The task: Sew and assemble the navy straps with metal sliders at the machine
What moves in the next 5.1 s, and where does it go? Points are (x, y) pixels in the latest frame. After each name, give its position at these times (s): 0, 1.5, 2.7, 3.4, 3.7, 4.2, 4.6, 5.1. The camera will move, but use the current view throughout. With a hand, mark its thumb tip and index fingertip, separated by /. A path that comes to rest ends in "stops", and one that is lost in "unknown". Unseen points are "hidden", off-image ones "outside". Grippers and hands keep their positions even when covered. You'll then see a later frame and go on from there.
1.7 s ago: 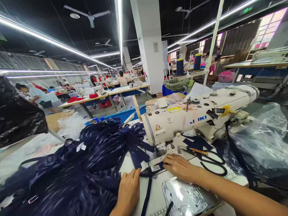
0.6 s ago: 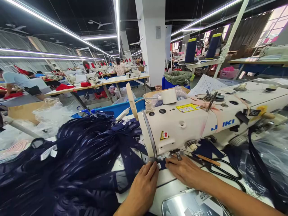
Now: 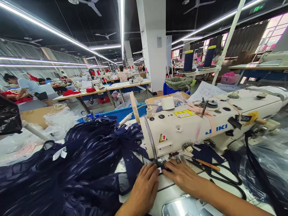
navy strap with white label: (160, 168) (157, 163) (155, 160) (156, 161) (156, 160) (138, 151) (139, 153) (140, 165)
left hand: (155, 183)/(161, 172) (151, 173)/(159, 165) (147, 172)/(156, 163) (148, 165)/(154, 159) (148, 165)/(153, 159) (134, 159)/(135, 161) (131, 159)/(134, 152) (138, 169)/(140, 169)
right hand: (173, 175)/(163, 173) (170, 169)/(160, 166) (168, 168)/(159, 163) (166, 168)/(159, 160) (167, 167)/(161, 161) (167, 167)/(162, 162) (190, 155)/(189, 156) (206, 170)/(201, 170)

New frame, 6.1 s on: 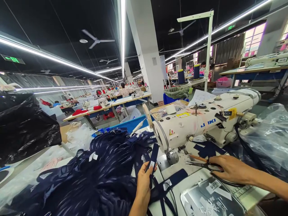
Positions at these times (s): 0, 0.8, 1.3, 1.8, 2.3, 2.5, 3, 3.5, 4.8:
navy strap with white label: (153, 161) (157, 164) (156, 165) (148, 164) (143, 166) (143, 166) (143, 167) (161, 172) (154, 176)
large black-handled scissors: (208, 166) (177, 166) (182, 168) (183, 173) (177, 176) (176, 176) (176, 176) (177, 173) (185, 181)
left hand: (154, 166)/(153, 164) (157, 169)/(155, 167) (156, 170)/(154, 168) (152, 172)/(151, 169) (147, 173)/(145, 170) (146, 173)/(145, 171) (146, 172)/(145, 171) (159, 177)/(159, 182) (160, 175)/(159, 180)
right hand: (216, 169)/(210, 167) (182, 173)/(182, 169) (183, 176)/(187, 169) (188, 176)/(190, 176) (184, 178)/(183, 176) (182, 178)/(181, 176) (182, 179)/(183, 179) (184, 177)/(184, 176) (189, 186)/(190, 181)

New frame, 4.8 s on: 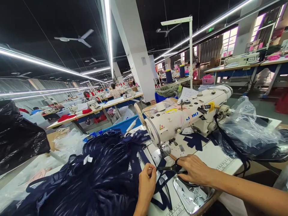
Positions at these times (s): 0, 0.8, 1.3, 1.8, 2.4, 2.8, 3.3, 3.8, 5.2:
navy strap with white label: (150, 170) (140, 157) stops
navy strap with white label: (165, 177) (165, 177) (167, 171) (172, 174) (174, 177) (174, 177) (174, 177) (169, 167) (164, 163)
large black-handled scissors: (176, 169) (201, 153) (207, 145) (214, 151) stops
wooden-handled awl: (172, 157) (172, 157) (172, 157) (172, 154) (179, 159) (193, 138) (198, 137) stops
left hand: (154, 168)/(154, 173) (143, 165)/(143, 158) (159, 175)/(160, 178) (164, 178)/(166, 180) (164, 163)/(166, 155) (158, 154)/(159, 154) (135, 164)/(140, 156) (175, 187)/(171, 177) (173, 183)/(167, 170)
right hand: (180, 173)/(181, 169) (204, 155)/(207, 155) (205, 147)/(205, 149) (174, 155)/(176, 157) (186, 156)/(188, 159) (195, 139)/(195, 140) (186, 145)/(187, 145) (181, 147)/(179, 147) (165, 163)/(160, 161)

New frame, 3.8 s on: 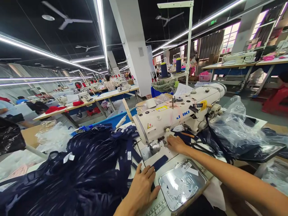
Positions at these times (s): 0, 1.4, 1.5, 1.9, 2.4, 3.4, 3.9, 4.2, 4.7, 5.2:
navy strap with white label: (157, 166) (152, 161) (152, 161) (152, 161) (153, 160) (154, 161) (154, 160) (154, 162) (154, 165) (139, 171)
left hand: (160, 186)/(158, 175) (158, 181)/(154, 168) (158, 181)/(154, 168) (158, 182)/(154, 169) (158, 181)/(155, 168) (158, 181)/(155, 169) (151, 179)/(155, 170) unknown
right hand: (170, 145)/(169, 145) (153, 161)/(149, 159) (153, 161)/(149, 159) (154, 162)/(149, 160) (156, 166)/(151, 163) (159, 166)/(153, 165) (172, 149)/(171, 146) (183, 135)/(180, 135) (189, 137)/(184, 137) (179, 185)/(162, 177)

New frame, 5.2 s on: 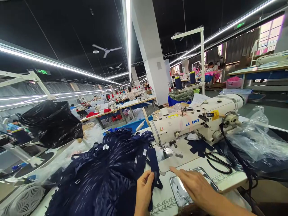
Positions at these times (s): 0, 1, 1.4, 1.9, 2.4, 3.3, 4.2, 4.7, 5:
navy strap with white label: (153, 163) (153, 166) (153, 166) (155, 166) (153, 166) (154, 168) (160, 168) (160, 163) (168, 166)
left hand: (154, 171)/(157, 174) (153, 175)/(157, 177) (153, 175)/(157, 178) (153, 175)/(157, 180) (151, 175)/(155, 181) (152, 175)/(154, 184) (160, 178)/(160, 186) (155, 169)/(156, 171) (162, 171)/(166, 169)
right hand: (185, 178)/(170, 168) (171, 180)/(157, 172) (171, 179)/(157, 171) (166, 182)/(154, 173) (169, 180)/(156, 172) (167, 181)/(155, 174) (163, 170)/(166, 184) unknown

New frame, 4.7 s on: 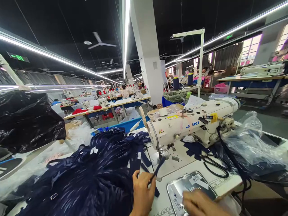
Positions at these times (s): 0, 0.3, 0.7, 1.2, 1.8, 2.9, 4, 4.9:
navy strap with white label: (157, 169) (167, 173) (170, 177) (170, 179) (166, 170) (166, 164) (162, 157) (162, 156)
left hand: (152, 176)/(153, 178) (160, 179)/(165, 176) (165, 186)/(164, 169) (165, 182)/(165, 187) (161, 173)/(160, 179) (165, 166)/(165, 162) (162, 168)/(162, 160) (160, 165)/(162, 158)

